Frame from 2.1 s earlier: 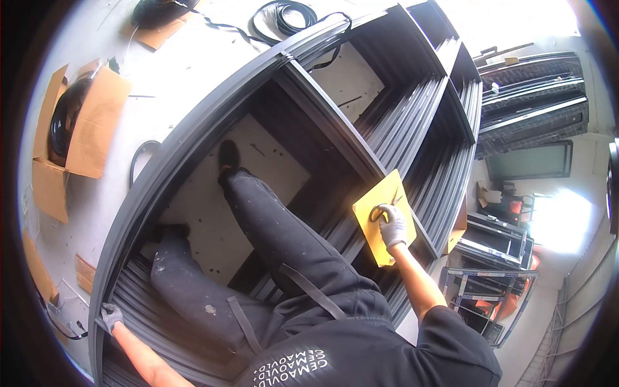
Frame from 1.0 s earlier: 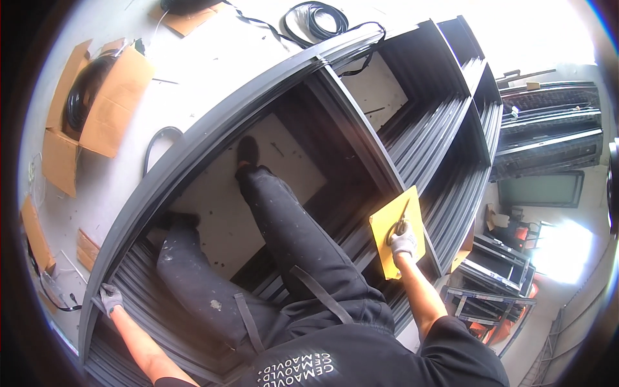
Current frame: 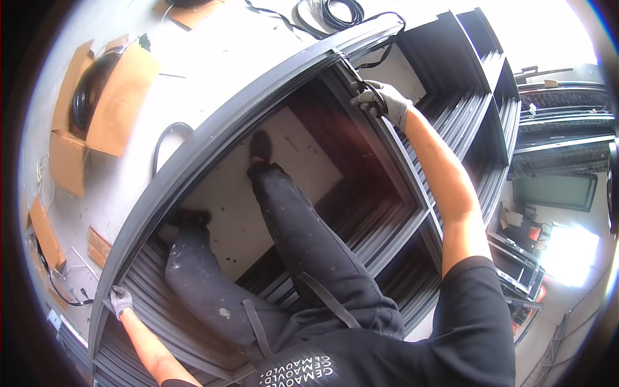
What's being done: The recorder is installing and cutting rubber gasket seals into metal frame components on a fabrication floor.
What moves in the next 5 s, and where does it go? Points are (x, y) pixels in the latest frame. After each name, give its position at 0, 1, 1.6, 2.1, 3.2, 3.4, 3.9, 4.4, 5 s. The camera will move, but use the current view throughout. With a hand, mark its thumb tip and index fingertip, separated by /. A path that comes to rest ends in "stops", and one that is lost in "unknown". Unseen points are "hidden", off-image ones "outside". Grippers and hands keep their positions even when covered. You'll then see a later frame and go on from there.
black-handled scissors: (366, 90) (274, 269) (297, 337) (296, 342) (236, 353) outside (229, 316) (244, 332) (199, 381)
long bunch of black rubber gasket strips: (381, 56) (212, 223) (217, 299) (219, 306) outside outside outside (208, 346) (186, 339)
left hand: (109, 287)/(109, 285) (128, 316)/(117, 309) (258, 365)/(255, 353) (259, 381)/(246, 354) outside unknown
right hand: (359, 101)/(353, 89) (292, 288)/(261, 264) (310, 353)/(283, 336) (312, 357)/(292, 342) (238, 363)/(193, 347) outside (255, 335)/(218, 309) (270, 360)/(238, 321) outside/(206, 381)

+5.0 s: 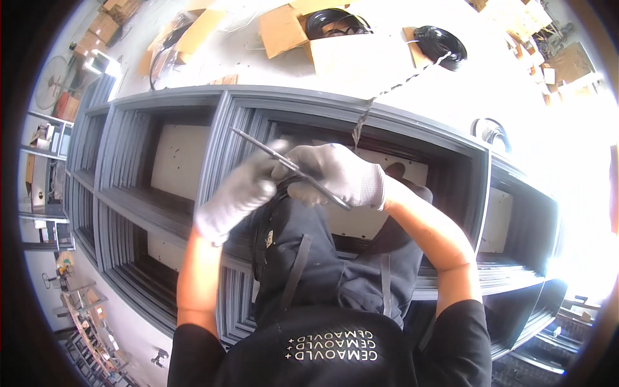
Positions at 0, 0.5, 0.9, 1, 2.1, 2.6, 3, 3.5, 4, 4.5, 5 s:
black-handled scissors: (292, 168) (413, 130) (339, 218) (338, 211) (353, 179) (370, 188) (342, 232) (339, 231) (340, 231) (347, 244) (366, 252)
long bunch of black rubber gasket strips: (356, 140) (344, 181) (325, 177) (325, 180) (331, 199) (333, 180) (323, 183) (323, 188) (323, 191) (329, 187) (350, 157)
left hand: (264, 186)/(282, 157) (311, 219)/(309, 229) (298, 221)/(300, 231) (301, 227)/(301, 234) (316, 256)/(314, 241) (322, 220)/(320, 223) (296, 242)/(299, 244) (298, 258)/(302, 267) (286, 263)/(299, 272) (301, 236)/(298, 197) (335, 215)/(343, 202)
right hand: (300, 198)/(286, 180) (393, 147)/(393, 120) (332, 218)/(316, 216) (324, 214)/(309, 211) (325, 192)/(329, 189) (350, 202)/(352, 187) (340, 244)/(328, 237) (334, 243)/(322, 232) (337, 245)/(323, 235) (346, 267)/(332, 251) (359, 274)/(352, 260)

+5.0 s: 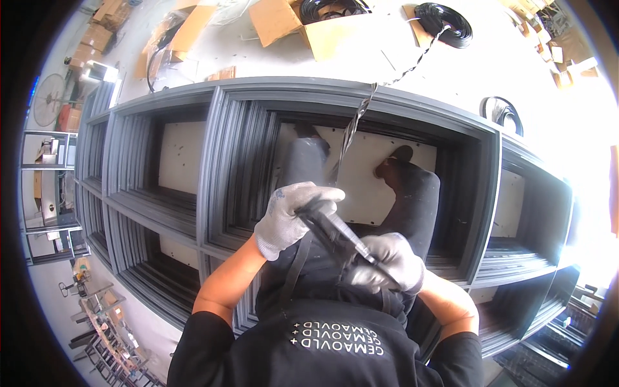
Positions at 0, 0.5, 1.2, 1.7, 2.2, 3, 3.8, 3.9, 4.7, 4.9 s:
black-handled scissors: (363, 252) (309, 216) (371, 173) (348, 170) (352, 174) (359, 157) (324, 136) (326, 136) (340, 149) (323, 143)
long bunch of black rubber gasket strips: (344, 150) (338, 171) (322, 173) (305, 172) (311, 168) (298, 159) (316, 128) (319, 127) (346, 120) (328, 118)
cut length of black rubber gasket strips: (321, 223) (191, 216) (188, 238) (193, 243) (198, 248) stops
left hand: (330, 212)/(339, 197) (236, 220)/(258, 228) (135, 176)/(141, 179) (206, 229)/(188, 228) (239, 202)/(234, 193) (257, 209)/(267, 205) (307, 186)/(299, 161) (307, 179)/(299, 159) (314, 221)/(303, 188) (331, 202)/(309, 165)
right hand: (353, 276)/(348, 260) (312, 229)/(297, 203) (355, 193)/(356, 180) (337, 186)/(339, 176) (336, 185)/(333, 184) (340, 161)/(346, 150) (308, 141)/(315, 135) (307, 141)/(314, 136) (326, 148)/(332, 142) (310, 150)/(320, 138)

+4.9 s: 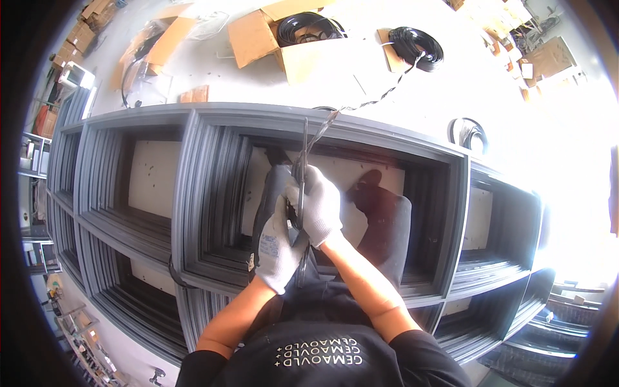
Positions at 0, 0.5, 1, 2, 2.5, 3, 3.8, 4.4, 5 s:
black-handled scissors: (302, 176) (328, 162) (387, 120) (338, 174) (271, 150) (270, 102) (246, 70) (245, 84) (250, 83)
long bunch of black rubber gasket strips: (308, 150) (306, 164) (326, 146) (342, 154) (268, 138) (230, 157) (208, 173) (205, 179) (211, 160)
left hand: (310, 232)/(288, 197) (262, 199)/(270, 235) (277, 203)/(275, 188) (308, 230)/(300, 207) (294, 206)/(289, 197) (197, 228)/(196, 218) (190, 253)/(176, 236) (190, 261)/(175, 246) (185, 251)/(173, 238)
right hand: (290, 183)/(299, 171) (308, 171)/(304, 165) (368, 120)/(369, 120) (322, 183)/(331, 170) (249, 160)/(253, 151) (258, 111)/(255, 112) (236, 77)/(235, 78) (233, 88)/(236, 91) (245, 93)/(250, 83)

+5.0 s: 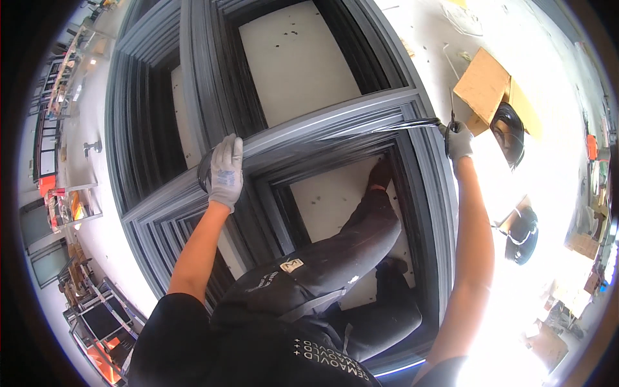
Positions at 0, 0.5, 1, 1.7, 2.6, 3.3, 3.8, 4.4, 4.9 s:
black-handled scissors: (451, 128) (415, 100) (425, 100) (414, 87) (436, 98) (419, 97) (412, 94) (457, 224) (433, 343)
long bunch of black rubber gasket strips: (358, 134) (333, 138) (312, 151) (310, 134) (319, 141) (331, 130) (326, 129) (484, 248) (462, 346)
left hand: (235, 159)/(240, 138) (226, 169)/(227, 145) (234, 196)/(240, 196) (209, 202)/(221, 176) (224, 179)/(230, 178) (211, 179)/(216, 175) (210, 176)/(215, 172) (206, 154)/(217, 152) (411, 350)/(420, 337)
right hand: (440, 127)/(450, 125) (424, 115)/(423, 95) (429, 115)/(431, 93) (421, 105)/(424, 80) (429, 105)/(439, 89) (416, 105)/(421, 85) (412, 103)/(420, 95) (443, 233)/(448, 214) (415, 354)/(427, 334)

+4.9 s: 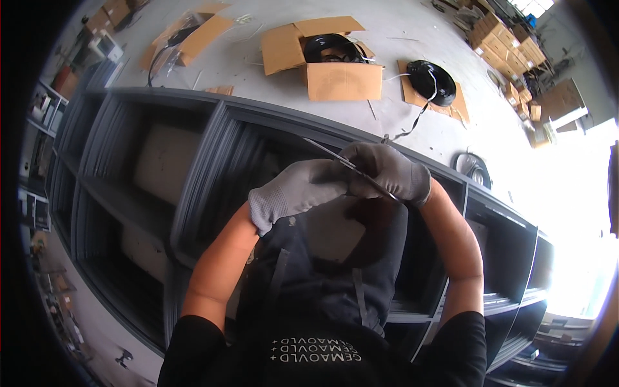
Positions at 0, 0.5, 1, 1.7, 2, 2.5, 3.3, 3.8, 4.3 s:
black-handled scissors: (353, 167) (382, 195) (327, 228) (330, 237) (335, 245) (353, 232) (296, 134) (297, 152) (303, 176)
long bunch of black rubber gasket strips: (382, 142) (333, 165) (329, 177) (337, 183) (349, 189) (331, 157) (256, 117) (248, 132) (244, 154)
left hand: (346, 191)/(350, 181) (305, 185)/(308, 187) (304, 202)/(305, 205) (307, 214)/(309, 207) (308, 235)/(337, 204) (277, 198)/(286, 185) (202, 116)/(222, 81) (159, 121)/(175, 84) (157, 129)/(181, 106)
right hand: (354, 190)/(340, 169) (365, 214)/(366, 189) (315, 245)/(315, 218) (323, 255)/(317, 233) (330, 269)/(321, 249) (340, 253)/(344, 223) (275, 159)/(310, 98) (290, 161)/(304, 123) (301, 177)/(300, 149)

